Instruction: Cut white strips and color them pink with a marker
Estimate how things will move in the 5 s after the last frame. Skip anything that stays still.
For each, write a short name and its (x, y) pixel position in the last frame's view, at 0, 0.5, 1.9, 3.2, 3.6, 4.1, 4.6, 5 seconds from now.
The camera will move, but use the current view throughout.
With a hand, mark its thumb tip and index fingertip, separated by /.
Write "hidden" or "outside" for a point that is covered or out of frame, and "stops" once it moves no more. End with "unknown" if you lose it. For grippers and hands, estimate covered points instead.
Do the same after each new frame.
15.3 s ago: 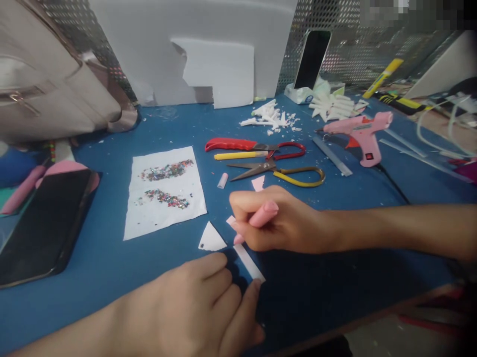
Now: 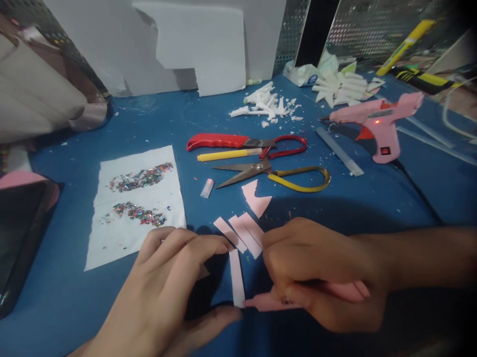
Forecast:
pink marker: (307, 297) (300, 296) (295, 300) (307, 286) (305, 276) (304, 272) (299, 265) (297, 286)
left hand: (232, 298)/(225, 250) (231, 297)/(226, 251) (226, 296)/(228, 257) (225, 288)/(226, 255) (229, 294)/(227, 256) stops
right hand: (295, 291)/(316, 303) (288, 288)/(302, 300) (277, 306)/(300, 311) (291, 274)/(300, 294) (290, 272)/(301, 294) (282, 277)/(309, 298) (275, 280)/(305, 297) (279, 288)/(303, 310)

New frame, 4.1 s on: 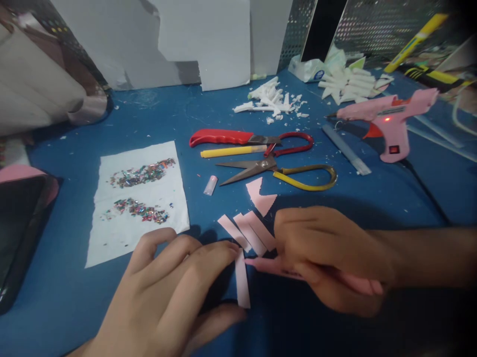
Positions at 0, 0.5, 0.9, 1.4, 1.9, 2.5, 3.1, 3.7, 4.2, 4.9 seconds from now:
pink marker: (313, 274) (308, 266) (307, 288) (327, 315) (321, 313) (324, 316) (316, 294) (331, 268) (330, 228) (335, 231)
white strip tinted pink: (242, 279) (242, 279) (242, 279) (243, 280) (242, 281) (243, 280) (243, 280) (243, 286) (219, 243) (221, 242)
left hand: (232, 295)/(231, 255) (232, 295)/(231, 256) (231, 293)/(232, 255) (232, 297)/(231, 258) (231, 303)/(233, 258) (231, 299)/(232, 258) (236, 300)/(231, 255) (239, 306)/(230, 256) (223, 262)/(215, 214) (232, 249)/(232, 205)
right hand: (290, 278)/(319, 301) (283, 280)/(315, 299) (287, 290)/(313, 312) (295, 307)/(327, 330) (294, 314)/(326, 332) (295, 316)/(331, 333) (286, 280)/(314, 301) (310, 245)/(317, 266) (322, 203)/(314, 229) (322, 208)/(314, 236)

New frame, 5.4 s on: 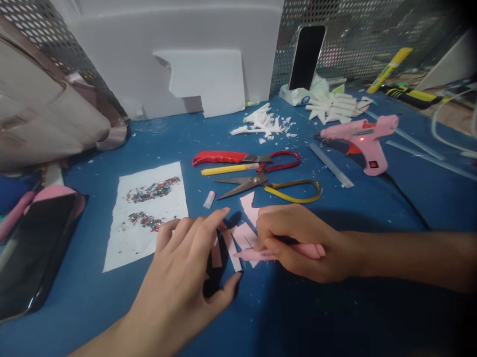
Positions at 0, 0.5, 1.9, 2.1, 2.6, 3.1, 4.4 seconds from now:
pink marker: (282, 253) (285, 254) (295, 230) (296, 231) (304, 239) (306, 253) (303, 230)
narrow pink strip: (232, 250) (233, 252) (229, 245) (227, 241) stops
wide pink strip: (251, 238) (251, 238) (251, 238) (251, 238) (255, 240) (257, 241) (259, 244)
left hand: (226, 263)/(229, 215) (227, 265)/(225, 217) (222, 263)/(228, 217) (229, 267)/(227, 217) (236, 273)/(224, 226) (254, 268)/(244, 213) (186, 278)/(187, 240)
right hand: (269, 244)/(281, 256) (271, 246)/(280, 262) (286, 208)/(285, 236) (284, 210)/(286, 235) (287, 214)/(297, 243) (285, 241)/(305, 258) (295, 205)/(295, 236)

